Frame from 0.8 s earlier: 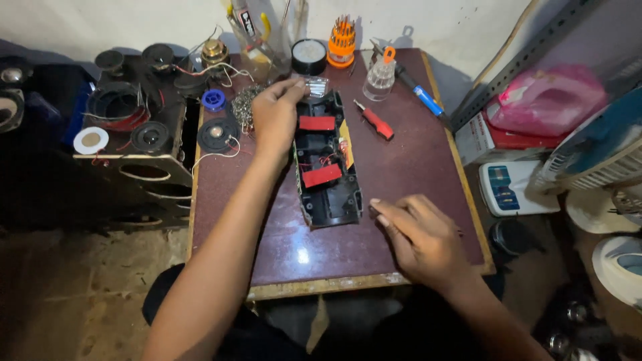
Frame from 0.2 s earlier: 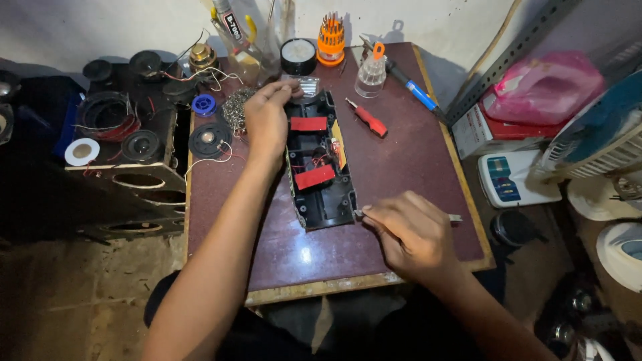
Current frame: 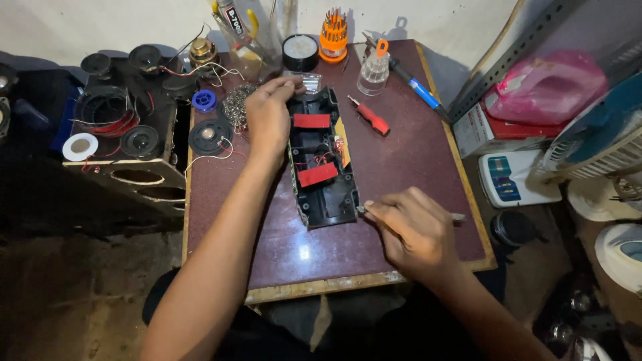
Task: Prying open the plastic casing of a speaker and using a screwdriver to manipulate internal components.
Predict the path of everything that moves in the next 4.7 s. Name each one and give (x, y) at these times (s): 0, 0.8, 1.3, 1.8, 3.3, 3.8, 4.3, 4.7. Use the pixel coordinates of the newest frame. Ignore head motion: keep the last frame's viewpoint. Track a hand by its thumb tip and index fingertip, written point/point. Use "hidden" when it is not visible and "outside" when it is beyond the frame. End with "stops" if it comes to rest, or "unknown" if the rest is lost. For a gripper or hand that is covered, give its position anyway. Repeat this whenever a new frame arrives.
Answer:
thin metal utility knife: (409, 214) (414, 211) (402, 213) (405, 207) (397, 178) (396, 177) (395, 155) (387, 150)
left hand: (291, 86)/(301, 77) (292, 86)/(302, 78) (291, 87)/(301, 79) (292, 85)/(302, 77) (297, 84)/(307, 74) (298, 85)/(308, 74) (301, 86)/(311, 74) (309, 88)/(319, 75)
right hand: (371, 209)/(367, 210) (373, 209)/(365, 209) (372, 208)/(363, 208) (378, 208)/(363, 210) (373, 177)/(360, 180) (375, 176)/(359, 177) (372, 147)/(364, 144) (361, 143)/(358, 139)

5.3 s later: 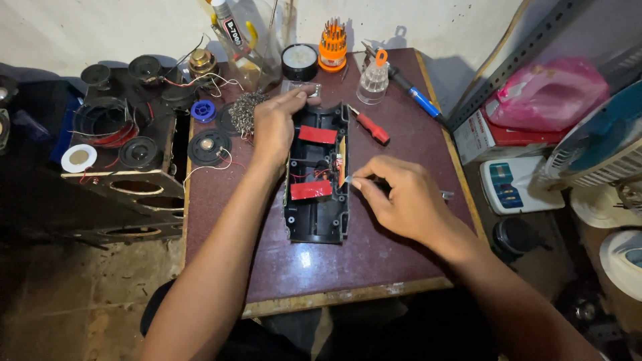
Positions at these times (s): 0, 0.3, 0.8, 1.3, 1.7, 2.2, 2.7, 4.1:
thin metal utility knife: (385, 186) (384, 194) (387, 213) (392, 220) (391, 220) (403, 214) (404, 203) (412, 208)
right hand: (357, 179)/(354, 178) (355, 190)/(354, 186) (358, 209)/(358, 206) (361, 211)/(355, 205) (361, 211)/(355, 208) (368, 211)/(368, 214) (361, 209)/(366, 212) (367, 212)/(363, 213)

